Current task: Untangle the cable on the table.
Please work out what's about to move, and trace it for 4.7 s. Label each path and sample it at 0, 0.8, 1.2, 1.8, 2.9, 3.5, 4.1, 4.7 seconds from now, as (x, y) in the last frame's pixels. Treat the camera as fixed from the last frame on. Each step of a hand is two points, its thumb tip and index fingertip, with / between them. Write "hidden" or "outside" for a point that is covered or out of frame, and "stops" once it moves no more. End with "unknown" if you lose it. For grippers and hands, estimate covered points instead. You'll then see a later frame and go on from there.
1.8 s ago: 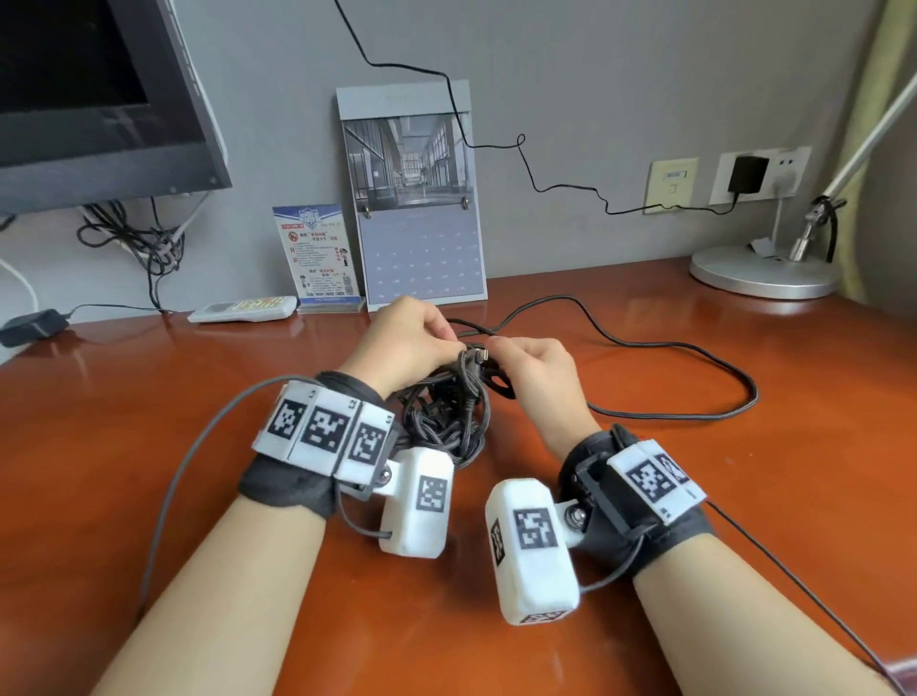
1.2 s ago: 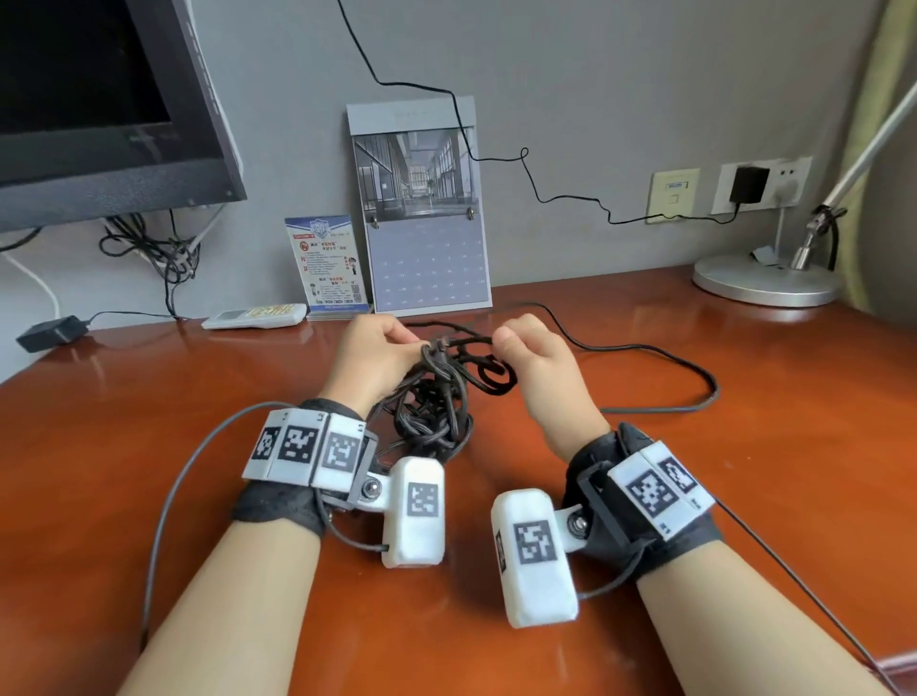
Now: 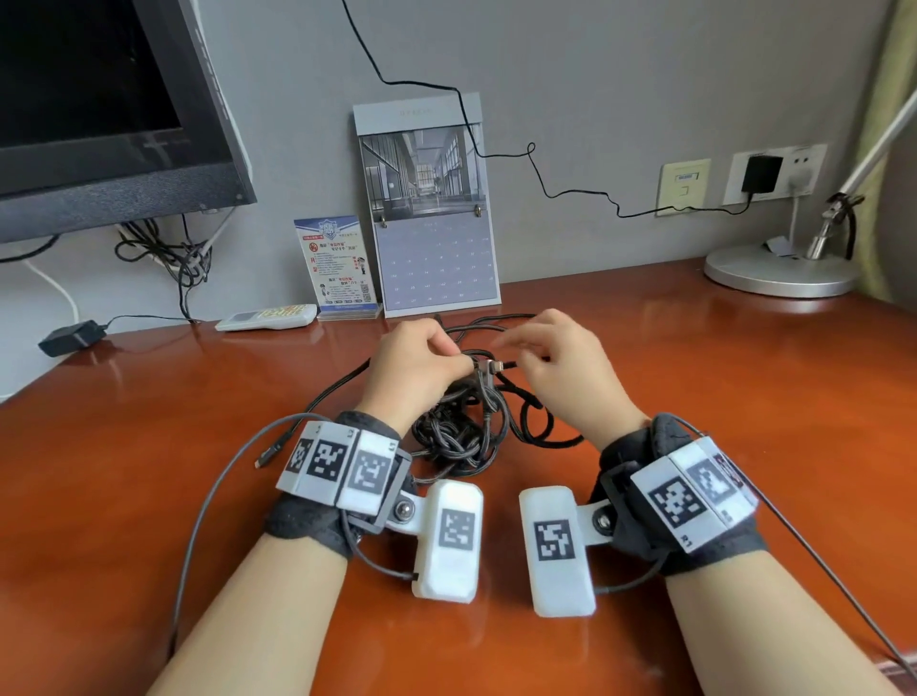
tangled black cable: (463, 413) (466, 403) (469, 413) (476, 396) (469, 411) (431, 389) (447, 395) (470, 396)
left hand: (470, 358)/(463, 359) (456, 346)/(450, 348) (471, 354)/(466, 355) (462, 335)/(457, 341) (468, 347)/(460, 331) (380, 349)/(388, 319) (427, 341)/(418, 308) (448, 340)/(434, 295)
right hand: (522, 345)/(486, 342) (594, 306)/(574, 312) (498, 355)/(494, 361) (532, 321)/(531, 337) (512, 342)/(507, 356) (649, 287)/(629, 288) (558, 299)/(540, 284) (525, 309)/(520, 320)

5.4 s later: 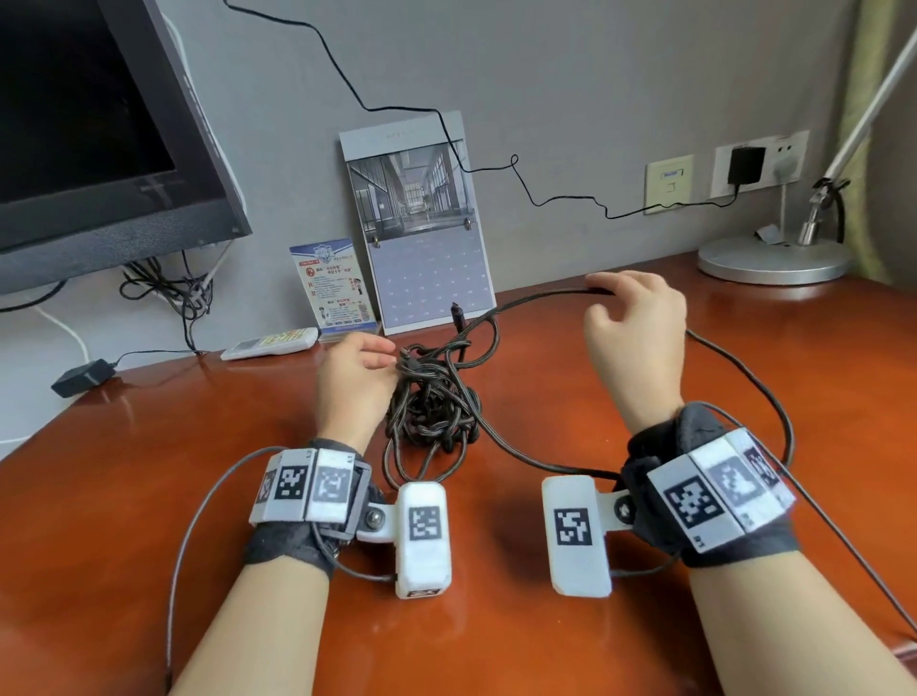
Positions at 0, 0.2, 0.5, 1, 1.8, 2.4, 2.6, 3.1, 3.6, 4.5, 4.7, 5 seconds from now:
tangled black cable: (433, 397) (448, 407) (467, 413) (447, 408) (449, 402) (470, 411) (469, 406) (462, 404) (455, 406) (395, 401) (408, 406) (434, 412)
left hand: (388, 369)/(397, 349) (421, 357)/(422, 345) (446, 359)/(452, 352) (388, 368)/(414, 351) (413, 357)/(419, 349) (447, 361)/(458, 352) (447, 353)/(439, 329) (432, 359)/(436, 362) (415, 365)/(422, 372) (330, 344)/(365, 335) (390, 347)/(403, 334) (429, 356)/(420, 382)
right hand: (604, 306)/(583, 275) (539, 316)/(520, 309) (497, 338)/(494, 314) (578, 277)/(562, 299) (510, 328)/(495, 305) (499, 356)/(488, 349) (512, 345)/(497, 342) (492, 357)/(484, 369) (507, 340)/(517, 359) (459, 425)/(470, 446) (464, 430)/(469, 451) (475, 369)/(479, 389)

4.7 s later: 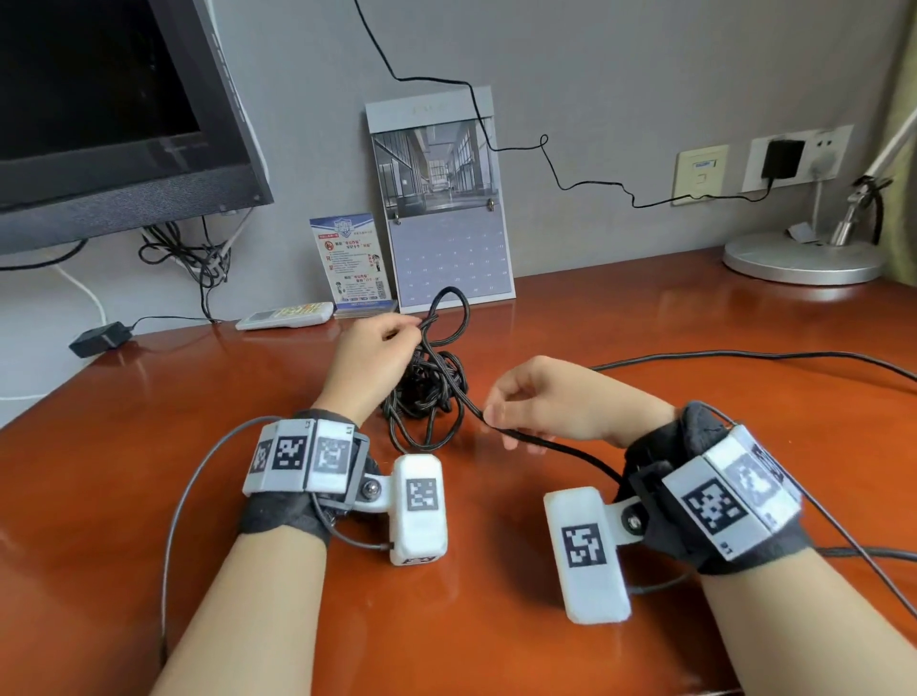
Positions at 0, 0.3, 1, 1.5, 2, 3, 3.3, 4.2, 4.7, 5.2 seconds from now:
tangled black cable: (427, 383) (453, 391) (485, 407) (465, 399) (460, 402) (434, 393) (418, 393) (455, 404) (390, 392) (404, 395)
left hand: (411, 323)/(424, 312) (450, 334)/(440, 360) (501, 350)/(514, 376) (457, 350)/(457, 370) (452, 346)/(462, 370) (429, 348)/(439, 371) (403, 349)/(409, 375) (456, 346)/(478, 375) (369, 338)/(392, 348) (392, 342)/(414, 363)
right hand: (484, 410)/(488, 431) (496, 350)/(500, 370) (542, 341)/(514, 318) (626, 299)/(627, 303) (614, 335)/(604, 313) (691, 313)/(664, 308) (681, 314)/(662, 287) (554, 317)/(567, 324) (689, 292)/(683, 298) (659, 296)/(671, 253)

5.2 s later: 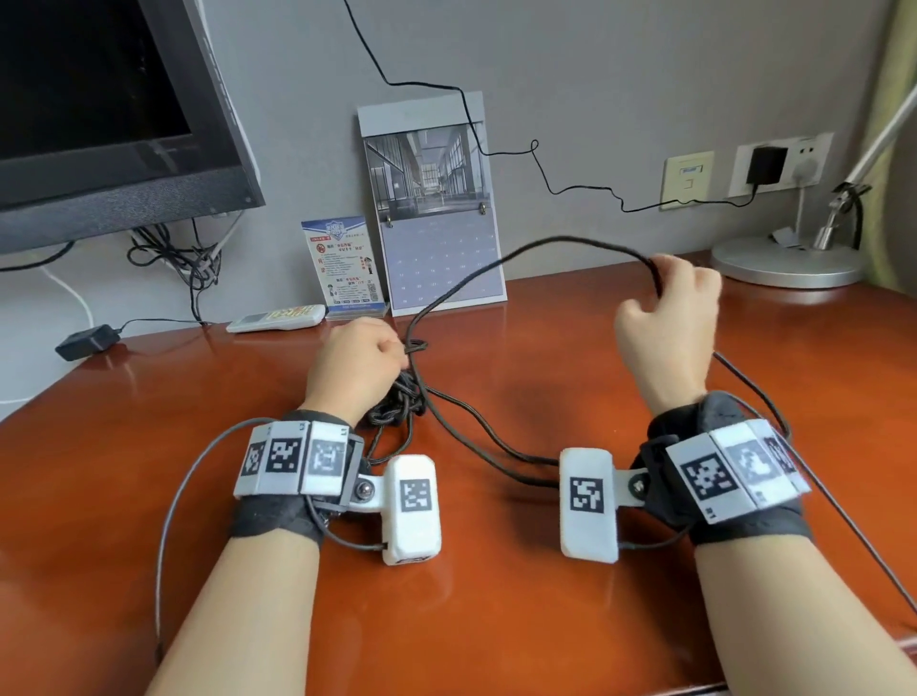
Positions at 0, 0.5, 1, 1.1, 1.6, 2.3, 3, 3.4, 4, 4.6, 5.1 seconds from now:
tangled black cable: (396, 397) (451, 412) (454, 410) (453, 409) (442, 411) (448, 414) (442, 408) (430, 401) (429, 393) (442, 386) (460, 377)
left hand: (384, 344)/(405, 366) (454, 357)/(468, 394) (460, 358)/(476, 396) (456, 358)/(471, 396) (445, 351)/(462, 389) (477, 377)/(455, 388) (459, 352)/(439, 382) (428, 335)/(416, 378) (409, 332)/(417, 356) (414, 344)/(417, 352) (425, 345)/(450, 335)
right hand: (647, 299)/(658, 257) (511, 381)/(475, 342) (507, 359)/(518, 354) (531, 329)/(546, 327) (685, 217)/(698, 228) (608, 302)/(600, 278) (611, 240)/(618, 246) (487, 398)/(507, 421) (490, 381)/(494, 407) (544, 305)/(541, 324) (495, 333)/(486, 318)

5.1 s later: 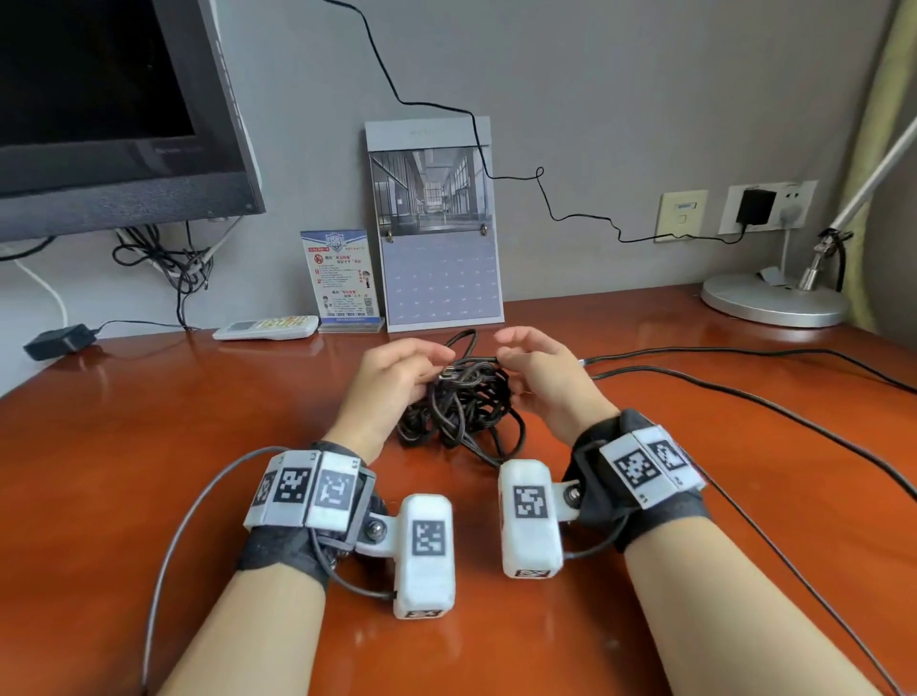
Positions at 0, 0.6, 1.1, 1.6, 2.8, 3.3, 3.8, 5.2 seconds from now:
tangled black cable: (463, 400) (456, 410) (444, 399) (441, 406) (456, 407) (424, 406) (424, 405) (358, 395)
left hand: (428, 366)/(456, 357) (434, 360)/(447, 365) (402, 342)/(409, 347) (399, 334)/(408, 341) (450, 374)/(426, 374) (423, 369)/(392, 366) (404, 367)/(404, 338) (331, 368)/(335, 351)
right hand: (500, 356)/(493, 341) (478, 388)/(463, 328) (472, 389)/(475, 305) (455, 405)/(456, 327) (497, 336)/(506, 362) (453, 369)/(443, 368) (539, 297)/(570, 339) (599, 277)/(606, 335)

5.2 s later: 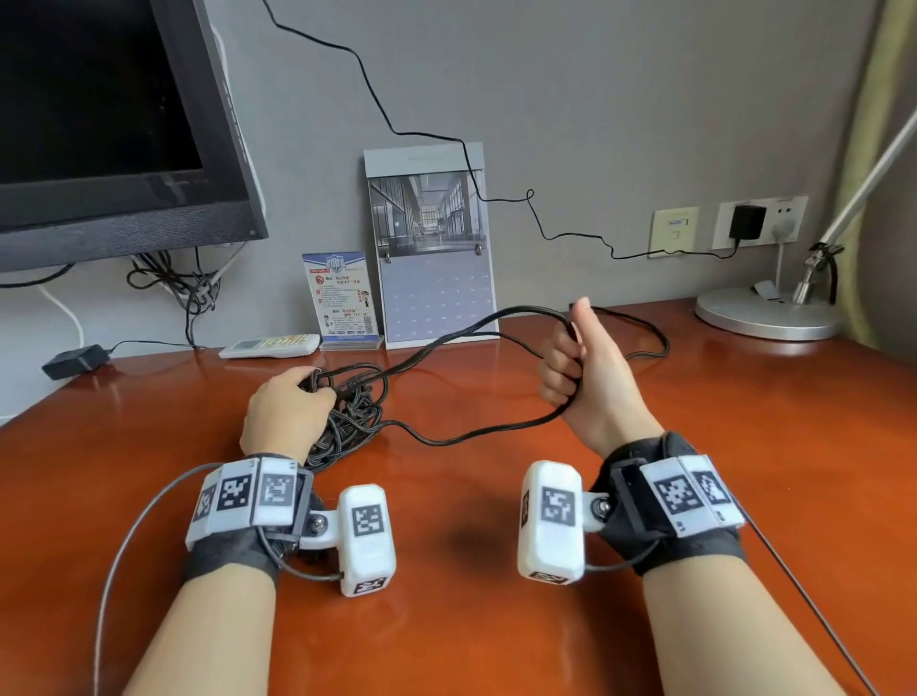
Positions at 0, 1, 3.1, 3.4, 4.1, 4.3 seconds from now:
tangled black cable: (348, 412) (342, 415) (339, 417) (344, 416) (411, 421) (420, 425)
left hand: (325, 386)/(330, 369) (319, 385)/(309, 364) (320, 393)/(302, 363) (328, 395)/(305, 365) (415, 395)/(383, 365) (419, 395)/(391, 364)
right hand: (576, 297)/(582, 352) (648, 363)/(689, 324) unknown

